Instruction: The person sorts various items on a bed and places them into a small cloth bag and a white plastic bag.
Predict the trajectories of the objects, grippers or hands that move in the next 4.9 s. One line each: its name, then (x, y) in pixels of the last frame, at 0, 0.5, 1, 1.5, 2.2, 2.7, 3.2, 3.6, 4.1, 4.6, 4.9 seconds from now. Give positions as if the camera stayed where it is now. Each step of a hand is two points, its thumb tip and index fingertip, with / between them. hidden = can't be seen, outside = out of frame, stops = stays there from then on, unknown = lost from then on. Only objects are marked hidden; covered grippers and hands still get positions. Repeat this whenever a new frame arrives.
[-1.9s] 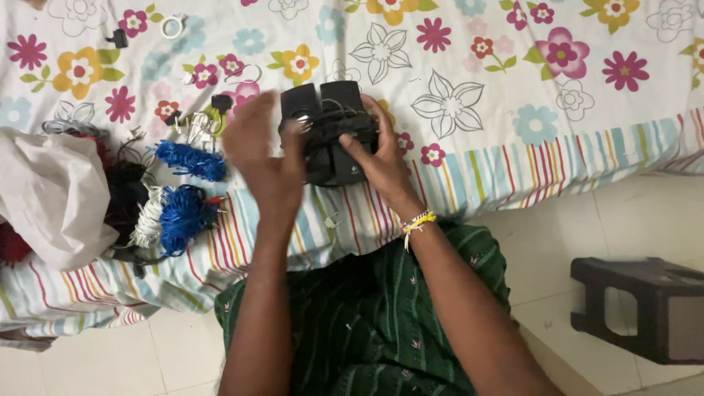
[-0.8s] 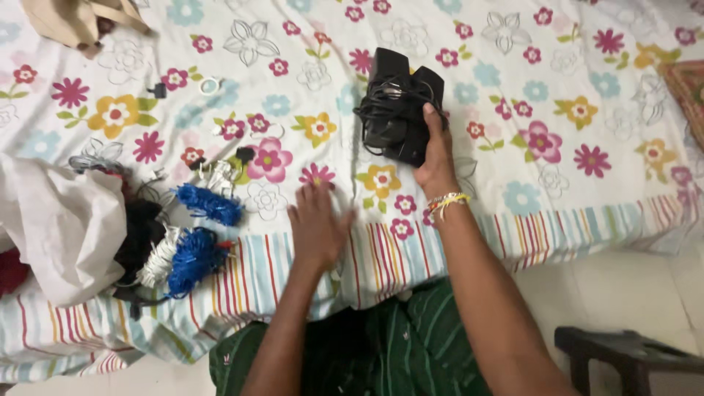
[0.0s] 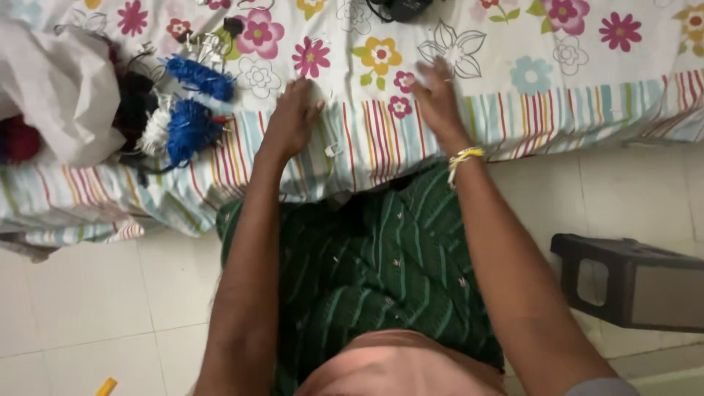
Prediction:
beige cloth tote bag: outside outside outside outside outside outside outside (391, 226) (330, 205) (329, 255) (319, 207)
small white clip: (331, 151) (349, 137) (409, 44) (409, 44) (409, 44) hidden hidden hidden hidden hidden hidden
left hand: (319, 102)/(305, 80) (281, 237)/(277, 210) (287, 213)/(283, 198) outside outside unknown
right hand: (409, 81)/(419, 63) (342, 142)/(343, 134) (346, 122)/(349, 83) (339, 81)/(337, 50) (338, 107)/(335, 85) (219, 51)/outside outside (378, 65)/(339, 54) (379, 84)/(311, 27) (348, 377)/(342, 378) (393, 228)/(376, 167)

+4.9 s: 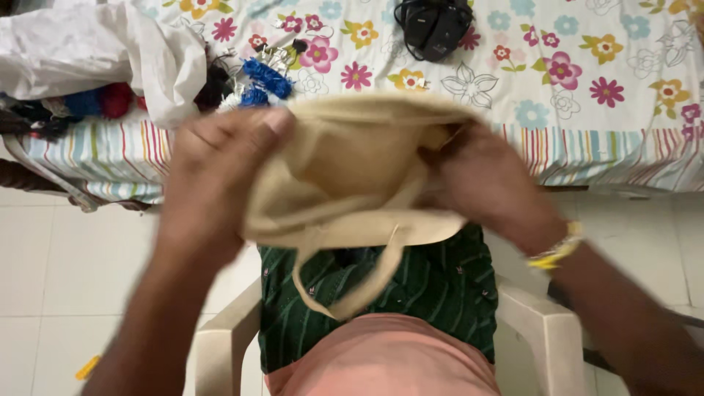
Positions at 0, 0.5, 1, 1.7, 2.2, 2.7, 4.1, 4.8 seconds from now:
black speakers wrapped in cable: (435, 25) (435, 25) (435, 25) (435, 25) (435, 25) (435, 25) outside (644, 42)
beige cloth tote bag: (357, 171) (409, 149) (398, 165) (305, 154) (300, 161) (324, 147) (340, 129) (394, 57)
white plastic bag: (110, 55) (110, 55) (110, 55) (110, 55) (64, 14) outside (135, 79) (135, 79)
left hand: (280, 116)/(301, 135) (329, 126)/(343, 118) (325, 145)/(342, 152) (269, 128)/(289, 128) (274, 133)/(288, 130) (292, 134)/(304, 130) (298, 141)/(316, 139) outside
right hand: (424, 200)/(416, 139) (491, 207)/(461, 114) (431, 183)/(415, 169) (254, 100)/(213, 73) (154, 25)/(148, 13) outside outside outside/(622, 33)

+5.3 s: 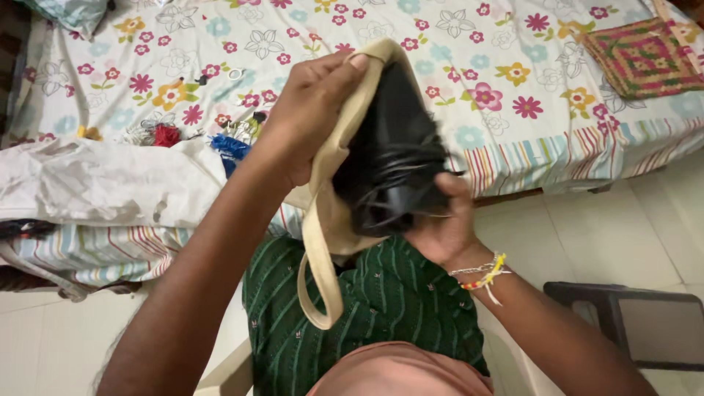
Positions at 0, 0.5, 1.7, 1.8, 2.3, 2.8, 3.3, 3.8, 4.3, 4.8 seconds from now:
black speakers wrapped in cable: (394, 160) (365, 171) (366, 131) (372, 131) hidden hidden hidden hidden hidden hidden
beige cloth tote bag: (343, 148) (336, 154) (368, 137) (374, 138) (381, 152) (379, 142) (381, 136) stops
white plastic bag: (110, 185) (110, 185) (110, 185) (110, 185) (110, 185) (79, 162) (70, 171) (65, 193) stops
thick blue cord bundle: (227, 169) (227, 169) (227, 169) (227, 169) (227, 169) (227, 169) (226, 177) (274, 116) (280, 135) (280, 135)
white cord bundle: (203, 165) (203, 165) (203, 165) (203, 165) (203, 165) (203, 165) (203, 165) (203, 165) (208, 168) (263, 152)
black power adapter with cord: (181, 153) (181, 153) (181, 153) (181, 153) (181, 153) (181, 153) (181, 153) (181, 153) (182, 153) (160, 143)
left hand: (358, 62)/(380, 78) (357, 119)/(373, 127) (276, 104)/(297, 111) (279, 110)/(301, 121) (304, 143)/(316, 148) (134, 171)/(130, 163) (93, 194)/(82, 182) (156, 167)/(151, 152) (183, 166)/(159, 150) (149, 149)/(136, 132)
right hand: (442, 175)/(395, 162) (368, 142)/(340, 147) (388, 134)/(384, 114) (398, 137)/(392, 107) (394, 90)/(406, 59) (298, 175)/(292, 166) (221, 179)/(194, 159) (258, 128)/(251, 104) (212, 162)/(188, 147) (257, 147)/(234, 124)

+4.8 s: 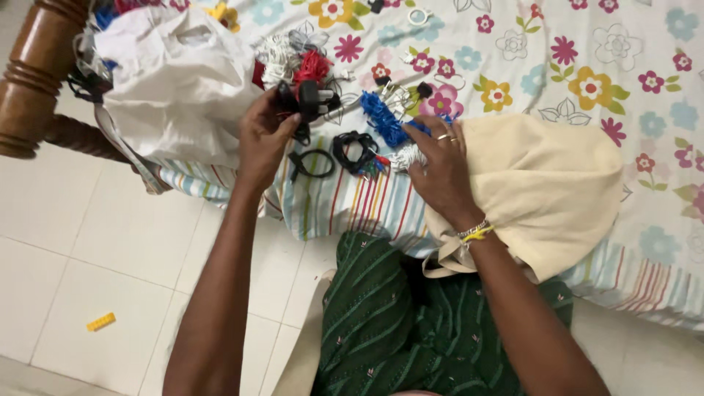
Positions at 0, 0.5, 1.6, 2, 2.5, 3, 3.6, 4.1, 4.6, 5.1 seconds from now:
beige cloth tote bag: (533, 192) (533, 192) (509, 212) (530, 233) (599, 301) (583, 265) (541, 217) (551, 231) (575, 258) (539, 240)
white cord bundle: (406, 158) (429, 183) stops
black power adapter with cord: (305, 102) (519, 212) (656, 383) outside (598, 282) (534, 206) hidden hidden hidden hidden
coiled cable with colored plugs: (357, 154) (357, 154) (357, 154) (357, 154) (357, 154) (357, 154) (357, 154) (367, 156) (488, 313) (617, 340)
left hand: (298, 116)/(291, 88) (468, 217)/(465, 182) (452, 287)/(456, 284) (553, 289)/(545, 285) outside outside (433, 218)/(428, 205) (366, 177)/(363, 171) (478, 325)/(481, 322) (466, 312)/(490, 309)
right hand: (413, 165)/(405, 129) (503, 218)/(512, 187) (646, 386)/(641, 349) outside/(607, 359) (576, 280)/(608, 268) (521, 219)/(537, 200) (505, 283)/(522, 254) (529, 305)/(533, 288) (499, 331)/(494, 300) (633, 359)/(635, 338)

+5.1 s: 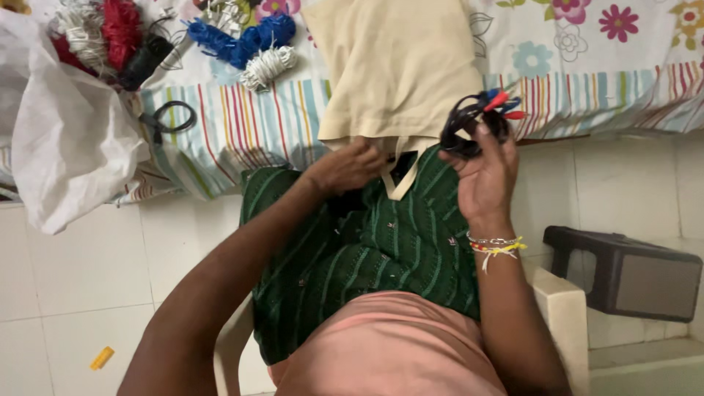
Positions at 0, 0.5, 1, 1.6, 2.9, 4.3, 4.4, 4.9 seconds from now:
beige cloth tote bag: (396, 72) (408, 64) (423, 57) (397, 64) (380, 74) (399, 62) (398, 63) (392, 67)
coiled cable with colored plugs: (479, 123) (476, 144) hidden hidden hidden hidden hidden hidden
small black cable loop: (169, 118) (169, 118) (169, 118) (169, 118) (442, 114) hidden hidden hidden
long black cord bundle: (146, 63) (146, 63) (146, 63) (146, 63) (146, 63) (160, 37) (162, 40) (160, 48)
left hand: (367, 175)/(386, 161) (389, 23)/(383, 20) outside (263, 109)/(256, 100) (354, 177)/(365, 165) (150, 59)/(149, 47) (152, 57)/(148, 44) (165, 68)/(146, 44)
right hand: (483, 128)/(485, 109) (493, 139)/(477, 123) (357, 61)/(362, 55) (409, 144)/(394, 138) (445, 121)/(437, 106) (426, 137)/(418, 138) (425, 137)/(417, 131) (410, 154)/(400, 144)

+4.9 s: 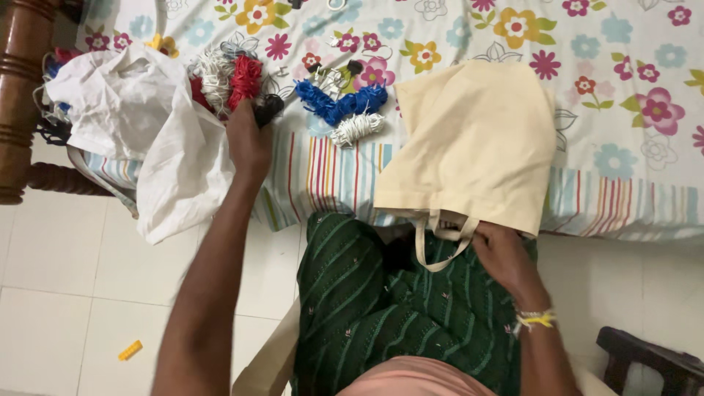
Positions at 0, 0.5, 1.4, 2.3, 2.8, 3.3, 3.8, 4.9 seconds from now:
beige cloth tote bag: (471, 148) (487, 157) (467, 150) (523, 183) (448, 126) (434, 96) (434, 96) (471, 162)
long black cord bundle: (266, 109) (436, 246) (637, 261) (462, 193) hidden hidden hidden hidden
grey cable bundle: (239, 51) (239, 51) (239, 51) (239, 51) (239, 51) (239, 51) (219, 10) (515, 220)
left hand: (265, 124)/(256, 105) (416, 242)/(421, 212) (423, 232)/(429, 225) (458, 125)/(448, 123) (367, 145)/(359, 136) (351, 142)/(344, 144) (357, 146)/(347, 139) (385, 215)/(393, 208)
right hand: (478, 231)/(469, 220) (438, 251)/(444, 196) (575, 228)/(564, 205) (445, 171)/(433, 148) (484, 133)/(467, 137) (228, 32)/(221, 29) (214, 19)/(211, 2) (543, 229)/(524, 207)

